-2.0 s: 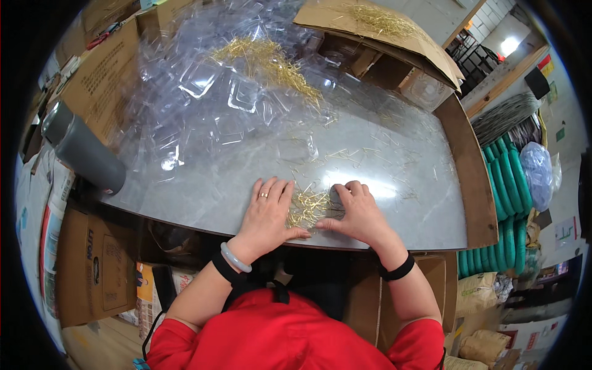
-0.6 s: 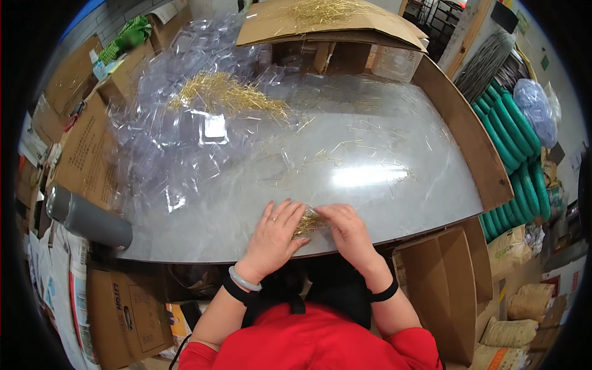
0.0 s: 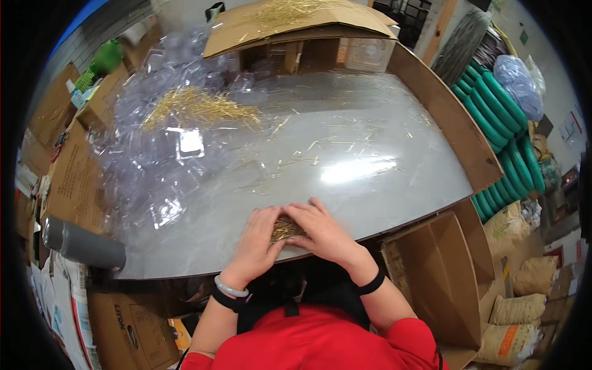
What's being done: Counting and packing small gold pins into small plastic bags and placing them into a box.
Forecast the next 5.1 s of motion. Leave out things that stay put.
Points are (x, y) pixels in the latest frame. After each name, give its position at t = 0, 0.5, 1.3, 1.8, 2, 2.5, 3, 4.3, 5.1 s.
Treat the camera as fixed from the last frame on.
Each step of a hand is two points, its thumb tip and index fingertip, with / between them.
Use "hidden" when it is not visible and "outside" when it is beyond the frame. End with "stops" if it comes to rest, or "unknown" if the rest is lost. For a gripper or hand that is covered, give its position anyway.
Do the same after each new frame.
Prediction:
bunch of gold pins: (286, 228) (275, 234) (275, 231) (277, 226) (279, 225) (284, 228) (284, 229) (293, 231) (301, 225)
left hand: (282, 242)/(277, 208) (274, 245)/(267, 203) (272, 240)/(263, 208) (280, 245)/(265, 216) (281, 250)/(266, 213) (284, 240)/(275, 217) (281, 242)/(278, 211) (299, 244)/(289, 209) (298, 240)/(291, 210)
right hand: (291, 236)/(289, 204) (287, 249)/(280, 221) (294, 236)/(281, 218) (292, 235)/(286, 213) (294, 236)/(288, 212) (293, 240)/(289, 213) (294, 243)/(289, 213) (306, 237)/(301, 217) (317, 245)/(318, 236)

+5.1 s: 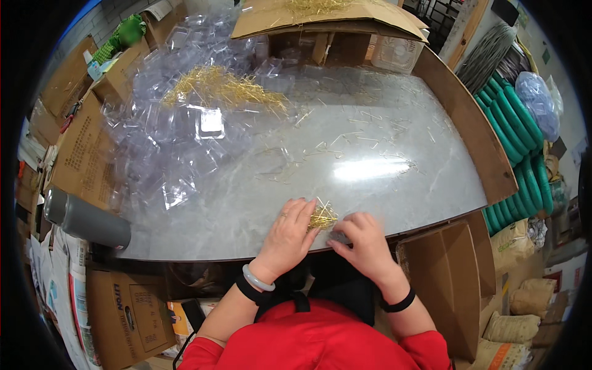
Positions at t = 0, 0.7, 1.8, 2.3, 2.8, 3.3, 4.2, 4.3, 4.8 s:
bunch of gold pins: (321, 217) (323, 221) (321, 223) (318, 221) (303, 220) stops
clear plastic blister tray: (271, 161) (271, 161) (271, 161) (271, 161) (271, 161) (271, 161) (269, 161) (267, 162) (288, 197)
left hand: (315, 232)/(312, 200) (320, 236)/(319, 199) (323, 238)/(313, 198) (320, 236)/(310, 190) (293, 240)/(280, 195) (297, 237)/(290, 208) (254, 161)/(250, 170) (255, 158)/(252, 168) (271, 194)/(274, 200)
right hand: (335, 239)/(337, 230) (336, 209)/(337, 193) (340, 227)/(337, 213) (327, 227)/(323, 207) (319, 232)/(316, 209) (320, 231)/(311, 210) (325, 224)/(315, 208) stops

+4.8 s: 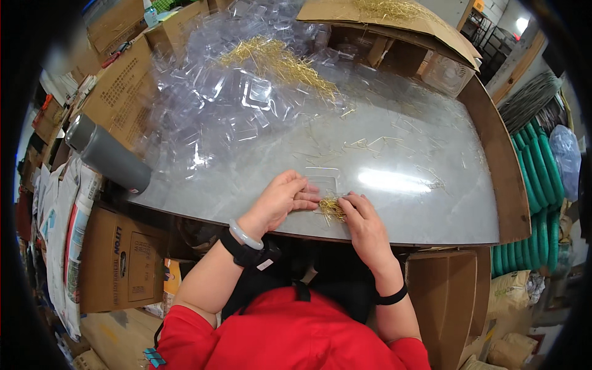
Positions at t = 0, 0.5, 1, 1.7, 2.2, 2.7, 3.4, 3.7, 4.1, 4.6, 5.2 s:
bunch of gold pins: (331, 208) (331, 211) (298, 253) (310, 214) (323, 213) stops
clear plastic blister tray: (321, 182) (298, 268) (296, 257) (309, 214) (325, 212) (323, 214) (328, 215) (324, 214) (325, 217) (324, 214) (322, 213)
left hand: (304, 176)/(305, 183) (278, 261)/(276, 266) (285, 254)/(286, 255) (314, 229)/(308, 191) (320, 233)/(315, 199) (321, 233)/(319, 199) (322, 239)/(321, 199) stops
right hand: (348, 217)/(343, 200) (349, 220)/(342, 202) (325, 259)/(303, 244) (328, 222)/(318, 198) (341, 222)/(344, 203) (344, 216)/(341, 207) (341, 219)/(346, 205) (334, 215)/(338, 208) (341, 222)/(346, 222) (346, 225)/(345, 214) (327, 236)/(324, 223)

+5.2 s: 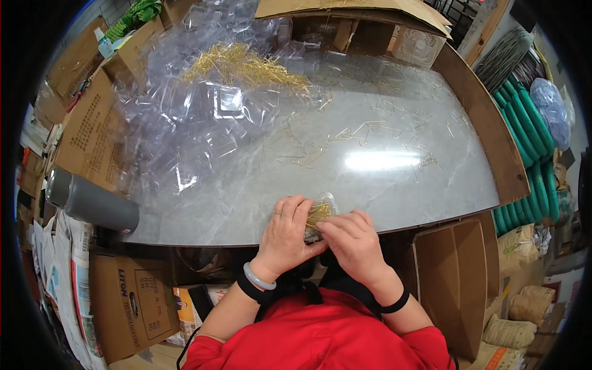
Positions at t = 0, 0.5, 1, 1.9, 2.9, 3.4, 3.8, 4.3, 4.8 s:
right hand: (329, 235)/(323, 224) (333, 199)/(335, 194) (332, 208)/(333, 200) (338, 226)/(344, 225) (334, 225)/(335, 209) (340, 223)/(340, 216) (326, 236)/(331, 230) (339, 222)/(334, 217) (338, 215)/(330, 195)

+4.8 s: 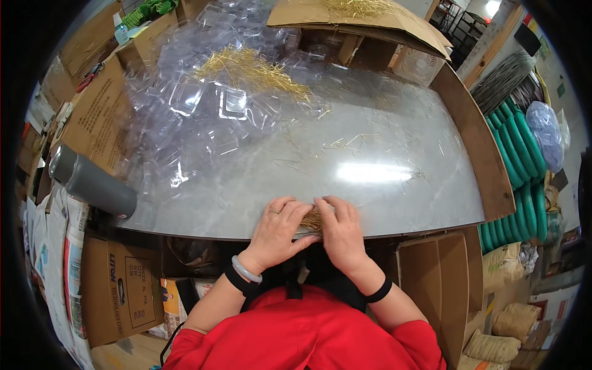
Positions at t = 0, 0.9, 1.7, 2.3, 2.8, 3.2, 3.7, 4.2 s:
bunch of gold pins: (312, 218) (312, 223) (305, 224) (310, 221) (312, 219) (312, 215) (322, 213) (295, 200)
clear plastic blister tray: (312, 219) (312, 221) (305, 224) (310, 221) (312, 219) (314, 215) (321, 210) (294, 199)
smaller bunch of loose gold pins: (348, 144) (348, 144) (348, 144) (348, 144) (348, 144) (348, 144) (348, 144) (363, 145)
left hand: (313, 239)/(310, 206) (320, 240)/(305, 208) (318, 241)/(305, 210) (318, 246)/(301, 214) (312, 241)/(305, 219) (311, 253)/(292, 204) (313, 235)/(314, 201) (287, 221)/(284, 195)
right hand: (327, 219)/(321, 199) (343, 213)/(346, 212) (321, 223)/(321, 207) (317, 231)/(323, 208) (320, 234)/(323, 204) (326, 230)/(319, 203) (366, 206)/(387, 167) (396, 166)/(409, 139)

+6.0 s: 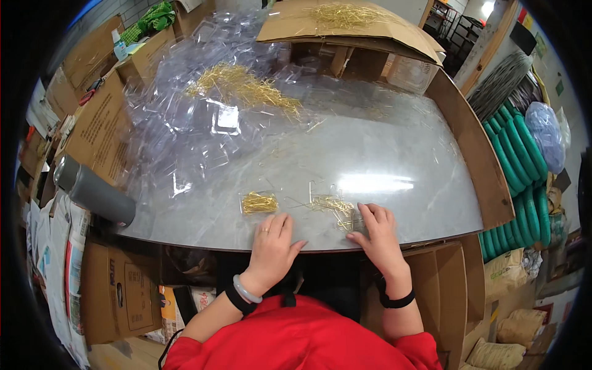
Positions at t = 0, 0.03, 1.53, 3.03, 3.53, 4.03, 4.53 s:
smaller bunch of loose gold pins: (335, 209) (336, 209) (316, 224) (315, 225) (323, 229) (316, 233) hidden
left hand: (300, 245)/(290, 218) (303, 241)/(291, 213) (312, 235)/(316, 204) (307, 238)/(313, 208) (311, 237)/(321, 213) (310, 233)/(321, 205) (314, 237)/(321, 210)
right hand: (350, 234)/(360, 206) (353, 235)/(362, 207) (326, 234)/(326, 202) (330, 232)/(327, 215) (331, 239)/(342, 202) (320, 242)/(329, 208) (327, 236)/(324, 220)

